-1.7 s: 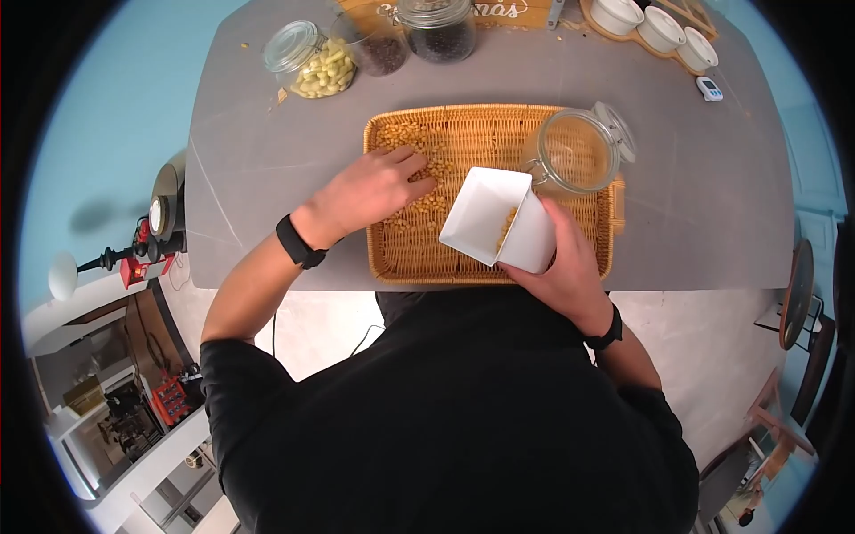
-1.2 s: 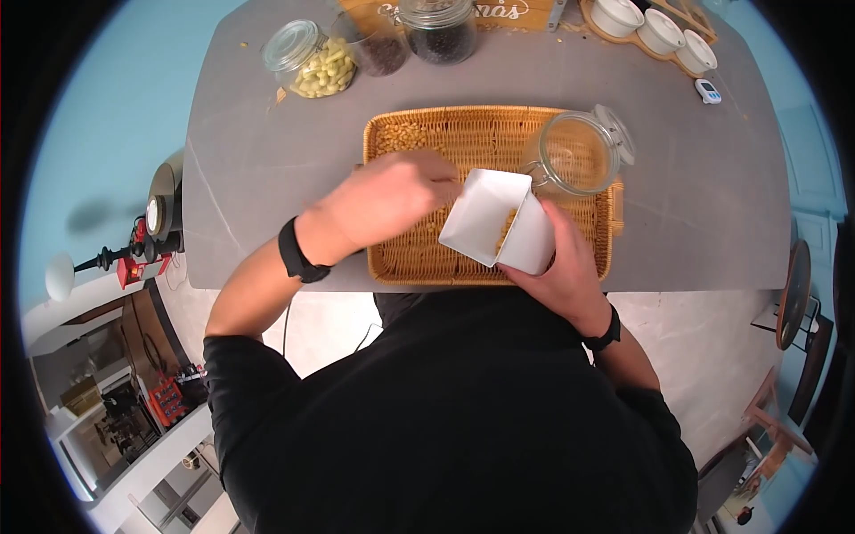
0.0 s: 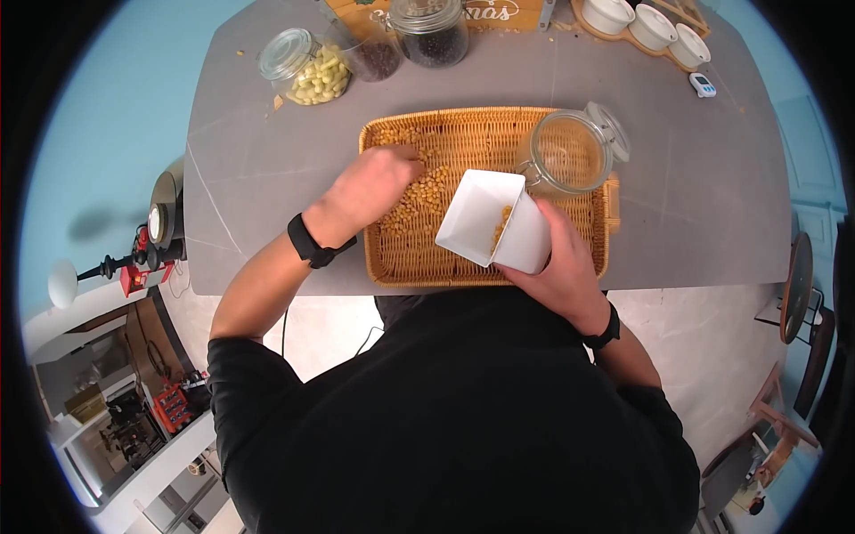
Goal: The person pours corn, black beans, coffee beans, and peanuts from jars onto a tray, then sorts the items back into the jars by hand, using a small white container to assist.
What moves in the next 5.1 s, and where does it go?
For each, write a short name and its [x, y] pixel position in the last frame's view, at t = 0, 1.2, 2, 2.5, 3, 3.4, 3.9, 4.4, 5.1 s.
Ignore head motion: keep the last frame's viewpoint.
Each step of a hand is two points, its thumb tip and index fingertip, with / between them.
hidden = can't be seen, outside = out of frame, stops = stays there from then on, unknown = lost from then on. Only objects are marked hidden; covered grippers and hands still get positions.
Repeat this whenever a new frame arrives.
left hand: [402, 177]/[416, 171] [399, 215]/[419, 198] [420, 255]/[426, 253] [414, 250]/[428, 237] [423, 222]/[445, 195] [422, 213]/[439, 177] [430, 203]/[443, 159] [426, 188]/[436, 142] [407, 225]/[417, 197]

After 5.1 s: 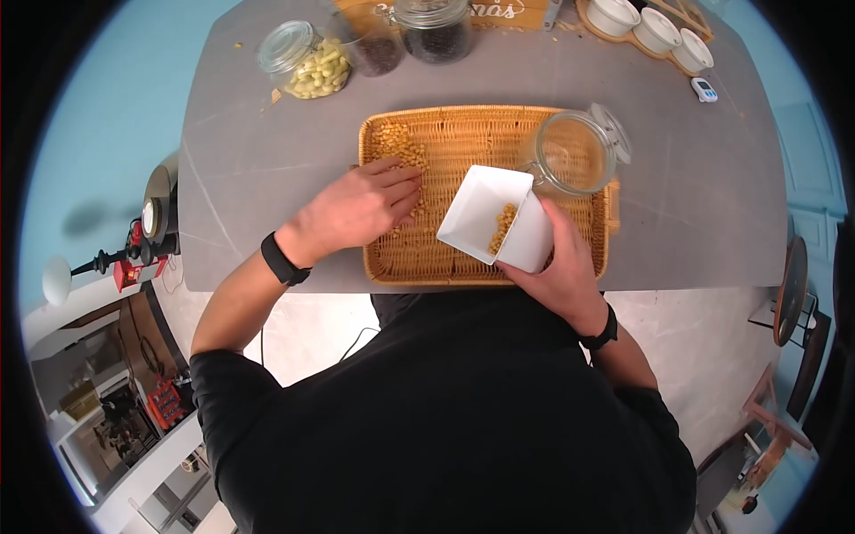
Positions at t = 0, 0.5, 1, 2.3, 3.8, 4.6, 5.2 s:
yellow corn kernels: [402, 171] [399, 173] [405, 176] [475, 198] [411, 183] [402, 169] [402, 167]
left hand: [407, 222]/[417, 194] [394, 252]/[389, 245] [395, 208]/[419, 170] [472, 207]/[483, 193] [421, 183]/[440, 169] [401, 242]/[415, 229] [392, 232]/[392, 225]

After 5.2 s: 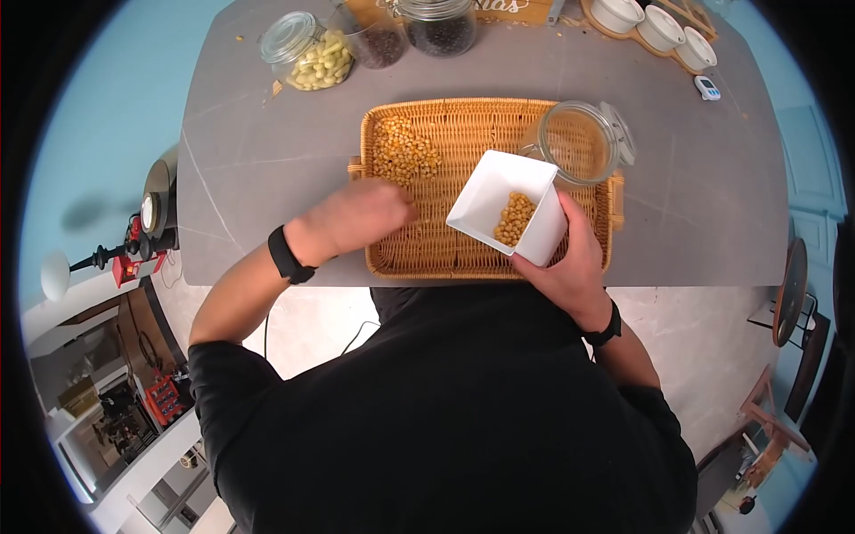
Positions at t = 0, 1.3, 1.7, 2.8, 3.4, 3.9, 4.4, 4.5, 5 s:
yellow corn kernels: [405, 160] [410, 161] [411, 162] [411, 165] [411, 166] [482, 201] [411, 158] [409, 159] [411, 169]
left hand: [394, 226]/[394, 219] [398, 186]/[420, 168] [400, 171]/[413, 163] [410, 177]/[429, 138] [398, 176]/[412, 163] [448, 209]/[486, 198] [423, 191]/[449, 162] [409, 190]/[431, 168] [392, 173]/[402, 167]

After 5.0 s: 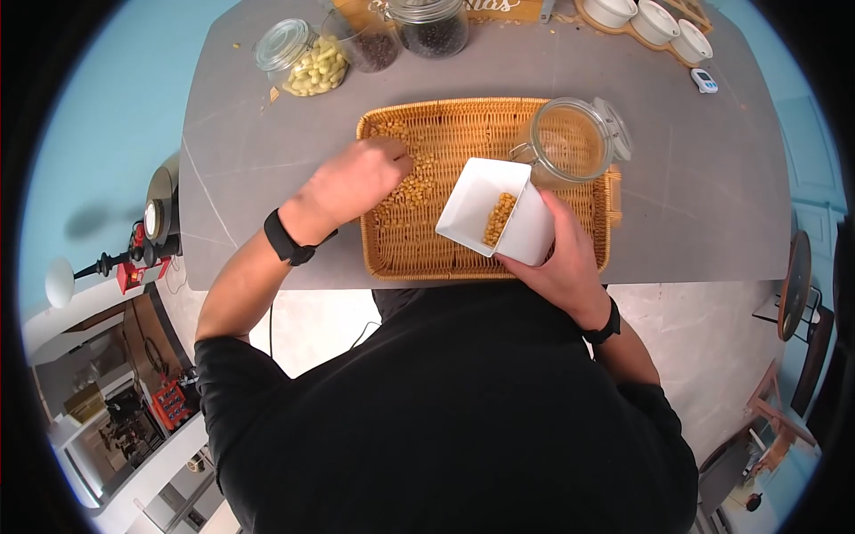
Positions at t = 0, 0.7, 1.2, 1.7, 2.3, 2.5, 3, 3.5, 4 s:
yellow corn kernels: [406, 171] [411, 175] [406, 169] [406, 176] [497, 212] [411, 186] [404, 175] [398, 165] [395, 166]
left hand: [388, 175]/[398, 169] [430, 177]/[448, 143] [399, 208]/[415, 162] [393, 178]/[399, 172] [463, 214]/[494, 206] [426, 176]/[450, 159] [402, 211]/[428, 167] [412, 213]/[429, 180] [396, 239]/[401, 220]

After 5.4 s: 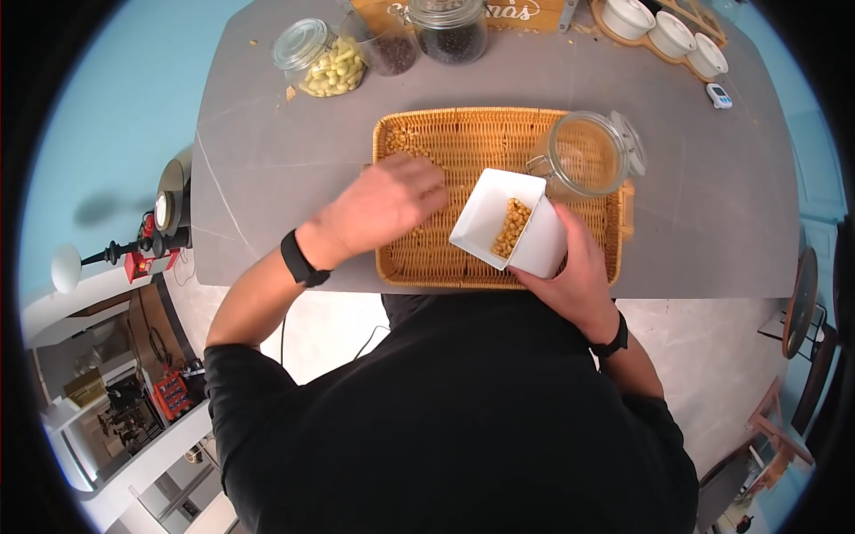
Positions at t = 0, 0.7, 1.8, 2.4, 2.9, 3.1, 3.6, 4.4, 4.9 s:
yellow corn kernels: [412, 167] [409, 162] [407, 162] [407, 165] [413, 177] [413, 176] [468, 194] [419, 175] [418, 174]
left hand: [426, 221]/[433, 197] [434, 239]/[451, 202] [413, 241]/[425, 207] [403, 236]/[435, 193] [408, 171]/[414, 165] [406, 171]/[414, 166] [449, 200]/[475, 190] [405, 188]/[431, 168] [407, 174]/[421, 166]

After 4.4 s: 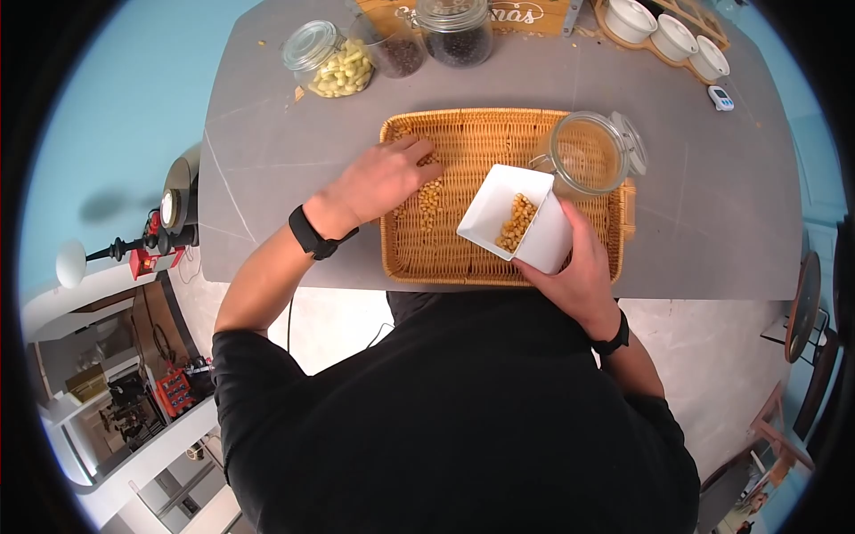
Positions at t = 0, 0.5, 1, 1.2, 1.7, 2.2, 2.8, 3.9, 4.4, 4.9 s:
yellow corn kernels: [425, 175] [424, 174] [435, 207] [431, 188] [430, 189] [493, 197] [420, 200] [426, 190] [507, 219] [425, 189]
left hand: [412, 187]/[437, 168] [413, 173]/[427, 166] [451, 189]/[481, 169] [422, 196]/[454, 163] [417, 185]/[436, 176] [465, 199]/[497, 193] [425, 235]/[456, 206] [414, 192]/[423, 187] [491, 231]/[507, 224] [421, 225]/[454, 197]

